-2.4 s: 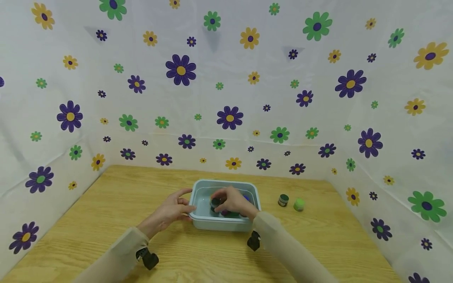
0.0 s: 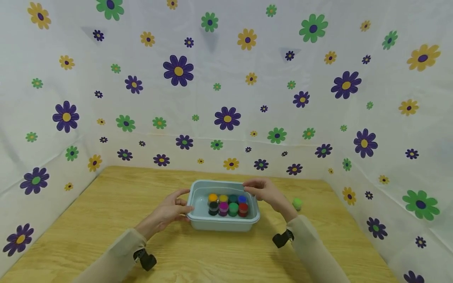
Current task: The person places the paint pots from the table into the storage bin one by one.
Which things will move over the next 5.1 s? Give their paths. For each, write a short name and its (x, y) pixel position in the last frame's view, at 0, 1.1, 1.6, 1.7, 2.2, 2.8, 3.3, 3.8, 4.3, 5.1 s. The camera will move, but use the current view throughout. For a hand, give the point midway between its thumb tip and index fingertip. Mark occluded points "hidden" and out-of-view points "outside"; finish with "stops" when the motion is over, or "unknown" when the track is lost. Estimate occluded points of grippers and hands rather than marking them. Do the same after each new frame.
dark green paint pot: (281, 200) (281, 200) (280, 201) (281, 201) (274, 203) (271, 201) (267, 196) (265, 189) (254, 188) (229, 193)
right hand: (244, 186) (276, 186) (276, 192) (275, 193) (270, 200) (268, 198) (264, 193) (261, 186) (250, 184) (225, 190)

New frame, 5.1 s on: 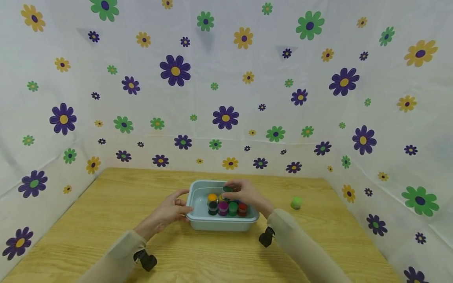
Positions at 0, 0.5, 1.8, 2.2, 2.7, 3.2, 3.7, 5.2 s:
dark green paint pot: (228, 193) (214, 195) (203, 206) (203, 203) stops
right hand: (224, 189) (211, 192) (202, 201) (204, 200) (206, 197) (209, 196) (218, 192) (263, 187)

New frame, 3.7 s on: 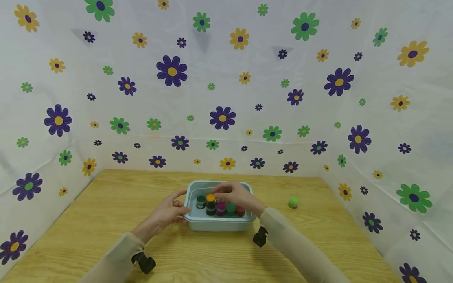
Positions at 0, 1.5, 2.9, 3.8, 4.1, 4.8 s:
lime green paint pot: (293, 202) (293, 202) (293, 202) (287, 204) (281, 204) (270, 200)
right hand: (216, 192) (260, 187) (289, 194) (284, 198) (278, 199) (267, 196)

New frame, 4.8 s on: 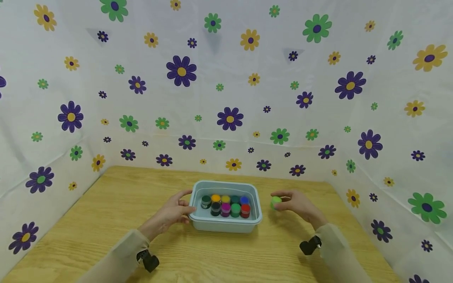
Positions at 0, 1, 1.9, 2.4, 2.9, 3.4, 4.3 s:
lime green paint pot: (276, 203) (252, 196) (223, 205) (213, 208) (206, 208) stops
right hand: (273, 199) (249, 192) (220, 202) (211, 205) (204, 206) stops

